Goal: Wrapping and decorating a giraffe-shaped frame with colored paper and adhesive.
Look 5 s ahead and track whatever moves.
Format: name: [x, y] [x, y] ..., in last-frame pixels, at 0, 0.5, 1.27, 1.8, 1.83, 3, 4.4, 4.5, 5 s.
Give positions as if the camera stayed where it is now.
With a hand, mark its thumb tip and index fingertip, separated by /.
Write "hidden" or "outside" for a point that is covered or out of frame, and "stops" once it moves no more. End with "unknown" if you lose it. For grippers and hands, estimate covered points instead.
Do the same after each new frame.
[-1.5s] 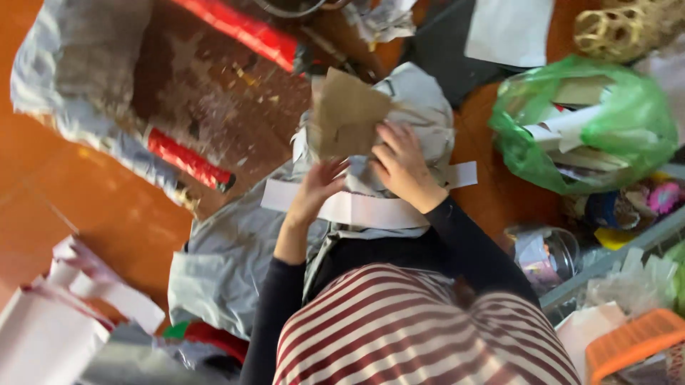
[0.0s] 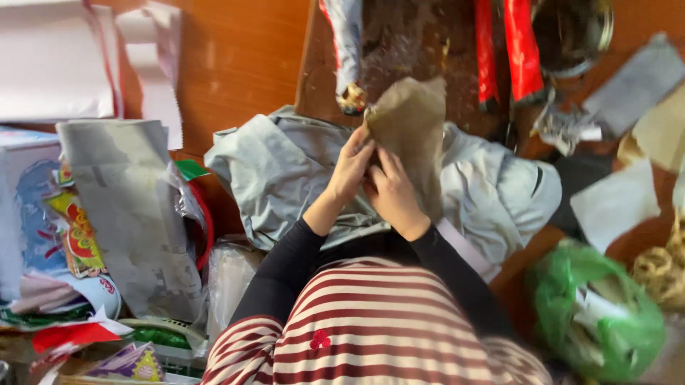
giraffe-shaped bamboo frame: [346, 37] [346, 37] [346, 37] [346, 37] [346, 37] [346, 37] outside outside outside
brown paper sheet: [409, 134] [375, 135] [368, 137] [374, 134] [375, 135] [390, 179] [351, 67] stops
left hand: [375, 142]/[375, 123] [325, 133]/[334, 120] [313, 128]/[314, 114] [307, 124]/[297, 104] [307, 123]/[298, 103] [374, 195]/[385, 188] [340, 55]/[350, 77] [335, 54]/[347, 75] [342, 105]/[336, 84]
right hand: [367, 181]/[369, 162] [402, 161]/[401, 152] [429, 153]/[428, 157] [445, 148]/[446, 152] [445, 148]/[446, 151] [415, 149]/[409, 126] [341, 81]/[366, 54] [345, 79]/[368, 53] [344, 75]/[359, 62]

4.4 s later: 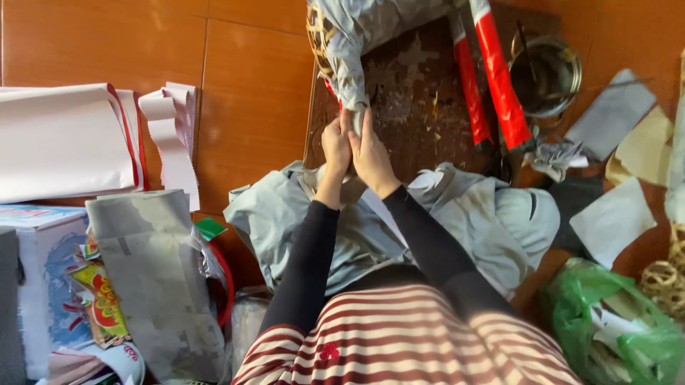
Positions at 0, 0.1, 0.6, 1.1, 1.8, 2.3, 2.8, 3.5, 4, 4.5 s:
giraffe-shaped bamboo frame: [369, 19] [371, 22] [368, 43] [361, 56] [356, 66] [345, 73] [346, 82] [336, 77] stops
brown paper sheet: [356, 120] [356, 121] [352, 121] [355, 126] [359, 134] [357, 133] [356, 131] [350, 131] [347, 120] [345, 129]
left hand: [345, 110]/[354, 127] [340, 110]/[351, 126] [350, 153]/[342, 135] [357, 145]/[362, 133] [360, 145]/[362, 136] [357, 140]/[359, 132] [357, 140]/[360, 135] [351, 140]/[352, 126] [351, 130]/[361, 133] [351, 125]/[357, 124]
right hand: [350, 133]/[369, 108] [352, 131]/[370, 107] [351, 127]/[361, 114] [368, 118]/[363, 119] [371, 171]/[374, 163] [368, 181]/[367, 162] [366, 184]/[356, 171] [358, 146]/[359, 141] [349, 123]/[350, 128] [335, 114]/[352, 131]

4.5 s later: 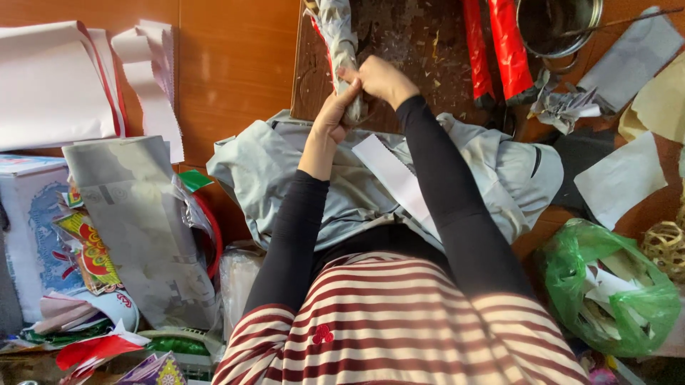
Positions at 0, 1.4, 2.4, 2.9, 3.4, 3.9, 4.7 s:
giraffe-shaped bamboo frame: [335, 21] outside outside [370, 18] [370, 18] [370, 18] [355, 31]
brown paper sheet: [349, 86] [342, 104] [341, 95] [368, 92] stops
black paper sheet: [580, 158] [580, 158] [585, 180] [596, 167] [382, 160] [383, 132] [362, 116]
left hand: [356, 81]/[363, 80] [326, 84]/[341, 97] [321, 77]/[341, 87] [369, 133]/[384, 130] [357, 156]/[361, 150] [341, 137]/[354, 133] [371, 137]/[369, 118]
right hand: [339, 68]/[358, 87] [592, 187]/[597, 184] [622, 206]/[622, 208] [526, 185]/[530, 191] [415, 152]/[440, 126] [420, 127]/[426, 102] [375, 120]/[378, 116]

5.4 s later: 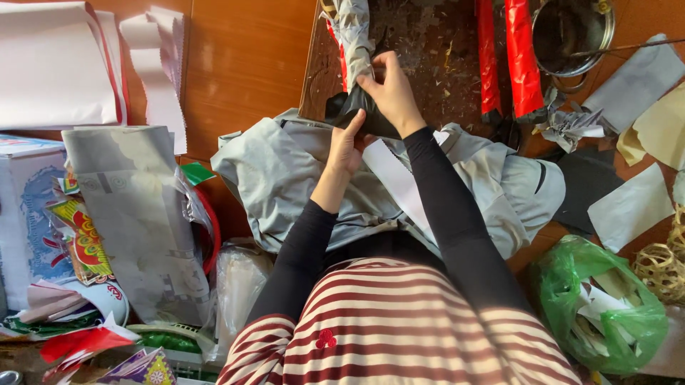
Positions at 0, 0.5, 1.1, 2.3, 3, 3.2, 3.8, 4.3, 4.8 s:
giraffe-shaped bamboo frame: [351, 21] [351, 26] [362, 22] [360, 23] [357, 29] [359, 25] outside outside outside
black paper sheet: [362, 110] [377, 128] [403, 126] [374, 121] [367, 115] [368, 119] [355, 124] [357, 127] [366, 131]
red and white paper strip: [401, 187] [401, 187] [401, 187] [401, 187] [401, 187] [422, 203] [457, 235] outside outside
left hand: [360, 112]/[365, 114] [366, 104]/[358, 84] [387, 109]/[381, 86] [364, 99]/[380, 91] [377, 105]/[374, 101] [375, 106]/[370, 104] [358, 108]/[359, 111] [357, 113]/[359, 119] [366, 120]/[367, 126]
right hand: [358, 76]/[374, 62] [359, 91]/[373, 75] [389, 163]/[389, 156] [350, 81]/[379, 40] [395, 103]/[403, 108] [384, 178]/[397, 160] [386, 178]/[391, 162] [622, 65]/[616, 74] [577, 33]/[585, 26]

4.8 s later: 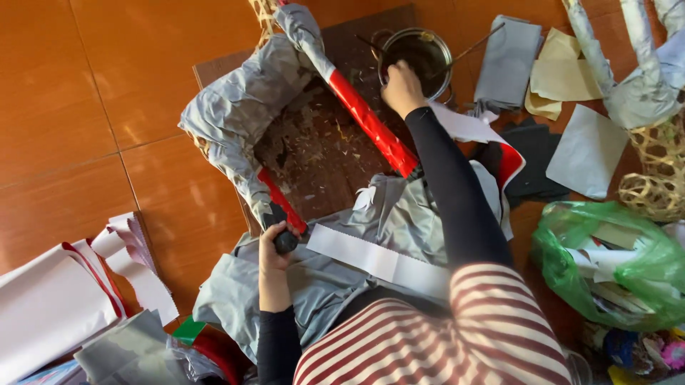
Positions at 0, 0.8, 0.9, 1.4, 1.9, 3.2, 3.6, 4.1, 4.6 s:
giraffe-shaped bamboo frame: [244, 98] [220, 154] [223, 159] [237, 135] [241, 131] [227, 161] [228, 166] [228, 168] [243, 169]
black paper sheet: [281, 233] [274, 219] [274, 223] [278, 231] [278, 236] [288, 230] stops
red and white paper strip: [492, 139] [217, 215] [183, 246] [171, 277] [188, 260] [178, 243] [185, 236] [183, 227] [218, 204]
left hand: [282, 223]/[286, 226] [265, 200]/[278, 205] [258, 201]/[279, 205] [254, 206]/[276, 195] [253, 203]/[280, 196] [266, 225]/[251, 223] [284, 216]/[275, 205] [280, 210]/[276, 200] [249, 219]/[282, 198]
right hand: [389, 84]/[391, 77] [324, 184]/[315, 178] [294, 211]/[289, 202] [268, 225]/[260, 210] [268, 234]/[248, 225] [295, 207]/[296, 206] [297, 206]/[298, 204] [289, 212]/[288, 208] [269, 218]/[288, 178]

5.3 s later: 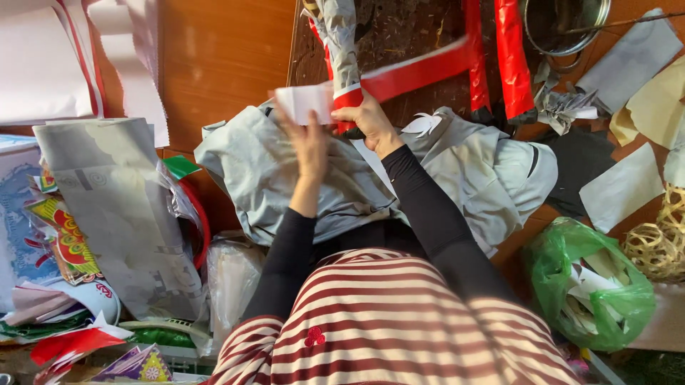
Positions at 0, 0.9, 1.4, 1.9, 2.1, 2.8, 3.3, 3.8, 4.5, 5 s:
giraffe-shaped bamboo frame: [338, 21] outside outside outside outside outside outside outside outside outside
black paper sheet: [352, 133] [361, 134] [361, 132] [351, 139] [349, 142] [342, 153] stops
red and white paper strip: [396, 79] [395, 65] [423, 81] [391, 82] [400, 80] [277, 91] [438, 48] [389, 62] [336, 104] [285, 46]
left hand: [313, 111]/[270, 95] [363, 98]/[334, 76] [371, 113]/[354, 96] [357, 105]/[341, 81] [361, 119]/[339, 86] [241, 79]/[184, 61] [373, 88]/[363, 50] [353, 101]/[332, 80] [359, 125]/[334, 80] [276, 26]/outside
right hand: [335, 112]/[338, 97] [377, 92]/[371, 91] [473, 90]/[461, 108] [341, 91]/[347, 83] [332, 90]/[335, 99] [319, 109]/[342, 64] [358, 84]/[354, 78] [368, 93]/[360, 106] [323, 72]/[320, 78] [317, 72]/[340, 42]

